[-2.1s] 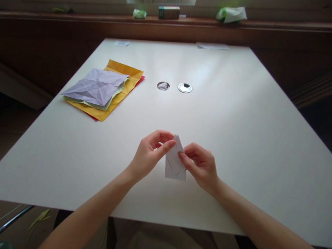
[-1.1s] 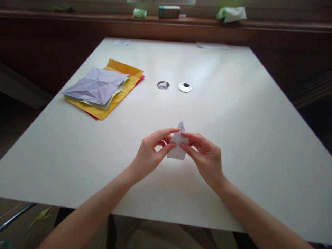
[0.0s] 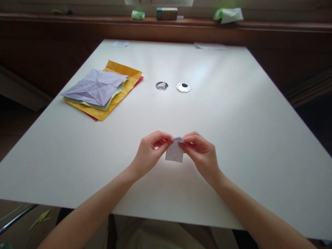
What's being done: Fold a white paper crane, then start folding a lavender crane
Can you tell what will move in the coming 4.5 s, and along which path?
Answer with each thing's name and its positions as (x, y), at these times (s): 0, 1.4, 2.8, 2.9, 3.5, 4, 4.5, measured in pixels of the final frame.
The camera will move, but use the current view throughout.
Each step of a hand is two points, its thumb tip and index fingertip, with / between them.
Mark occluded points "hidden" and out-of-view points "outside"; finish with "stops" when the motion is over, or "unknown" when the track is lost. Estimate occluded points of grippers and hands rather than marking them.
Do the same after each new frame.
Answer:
white paper crane: (175, 149) (176, 145) (175, 145) (174, 143) (173, 147) (174, 146) (177, 141)
left hand: (173, 142)/(174, 141) (171, 136)/(170, 136) (171, 135)/(170, 136) (170, 134)/(169, 135) (170, 137)/(169, 137) stops
right hand: (180, 144)/(180, 144) (184, 138)/(181, 137) (183, 137)/(183, 137) (183, 137)/(183, 137) (182, 141)/(181, 142) (183, 139)/(180, 138) (185, 138)/(183, 136)

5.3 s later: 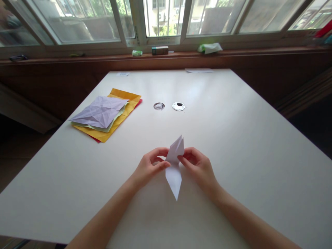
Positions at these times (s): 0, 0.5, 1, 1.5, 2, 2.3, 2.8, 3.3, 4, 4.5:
white paper crane: (174, 165) (171, 153) (171, 150) (171, 149) (174, 146) (177, 149) (174, 155) (178, 164) (182, 168) (185, 172)
left hand: (172, 162)/(173, 152) (171, 157)/(167, 157) (173, 159)/(166, 159) (175, 161)/(171, 156) (171, 157)/(171, 155) (173, 160)/(171, 163) (175, 163)/(175, 160) (172, 164)/(178, 164) (175, 168)/(180, 169) (177, 172)/(180, 174)
right hand: (180, 155)/(180, 156) (179, 157)/(178, 156) (175, 163)/(182, 171) (181, 161)/(176, 159) (177, 161)/(175, 159) (177, 162)/(176, 162) (175, 162)/(177, 167) (179, 165)/(180, 165) (176, 170)/(176, 170) (176, 172)/(176, 172)

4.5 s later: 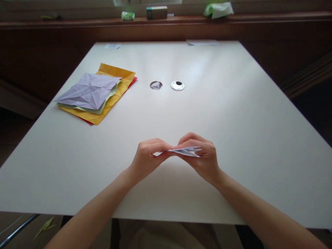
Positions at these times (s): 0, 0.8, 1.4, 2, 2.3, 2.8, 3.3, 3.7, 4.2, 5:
white paper crane: (184, 151) (180, 155) (175, 139) (175, 137) (173, 140) (175, 139) (174, 140) (171, 138) (174, 136) (171, 142)
left hand: (175, 152)/(178, 153) (179, 156)/(176, 159) (177, 151)/(174, 154) (175, 147)/(175, 147) (173, 144)/(173, 143) (176, 149)/(174, 131) (169, 142)/(168, 141) (163, 136)/(164, 136) (167, 139)/(165, 135) (166, 141)/(170, 140)
right hand: (174, 152)/(174, 152) (188, 143)/(190, 151) (180, 140)/(182, 145) (183, 139)/(182, 137) (188, 141)/(190, 137) (186, 140)/(187, 142) (180, 140)/(179, 142) (180, 137)/(180, 140) (181, 138)/(180, 141) (177, 143)/(177, 139)

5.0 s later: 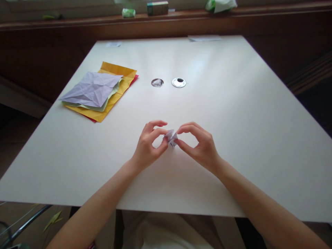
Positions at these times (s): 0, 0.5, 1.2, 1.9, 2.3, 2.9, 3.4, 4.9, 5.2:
white paper crane: (172, 138) (172, 136) (176, 132) (174, 134) (173, 138) (174, 136) (175, 136) (177, 134) (177, 133)
left hand: (167, 137)/(170, 136) (167, 137)/(169, 137) (165, 131)/(165, 132) (167, 136)/(169, 138) (169, 136)/(171, 137) stops
right hand: (177, 139)/(178, 135) (177, 136)/(177, 138) (186, 130)/(184, 134) (181, 136)/(178, 137) (178, 137)/(174, 138) (181, 134)/(179, 133) (183, 136)/(181, 135) (187, 132)/(187, 129) (186, 130)/(187, 128)

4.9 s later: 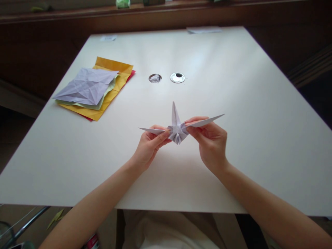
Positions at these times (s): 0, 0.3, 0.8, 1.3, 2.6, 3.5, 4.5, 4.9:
white paper crane: (177, 131) (177, 130) (175, 130) (178, 139) (178, 149) (182, 148) (185, 145) (186, 143)
left hand: (169, 132)/(168, 133) (169, 132)/(168, 134) (168, 130)/(168, 131) (169, 137)/(172, 139) (173, 143)/(175, 142) (168, 149)/(176, 150) (171, 146)/(179, 144) (173, 143)/(177, 142)
right hand: (187, 129)/(188, 126) (187, 127)/(187, 125) (185, 127)/(185, 125) (182, 137)/(178, 137) (178, 143)/(177, 147) (176, 144)/(176, 150) (178, 139)/(178, 142) (181, 137)/(179, 142)

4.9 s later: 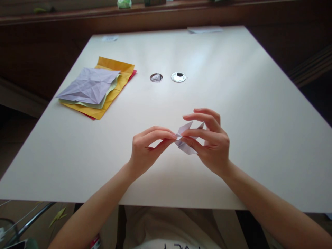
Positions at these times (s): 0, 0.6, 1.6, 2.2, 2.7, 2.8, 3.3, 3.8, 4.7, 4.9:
left hand: (174, 140)/(178, 139) (172, 138)/(178, 138) (174, 137)/(174, 136) (174, 144)/(176, 141) (173, 143)/(175, 142) (173, 143)/(174, 142) (174, 146)/(173, 145) (173, 142)/(176, 139) stops

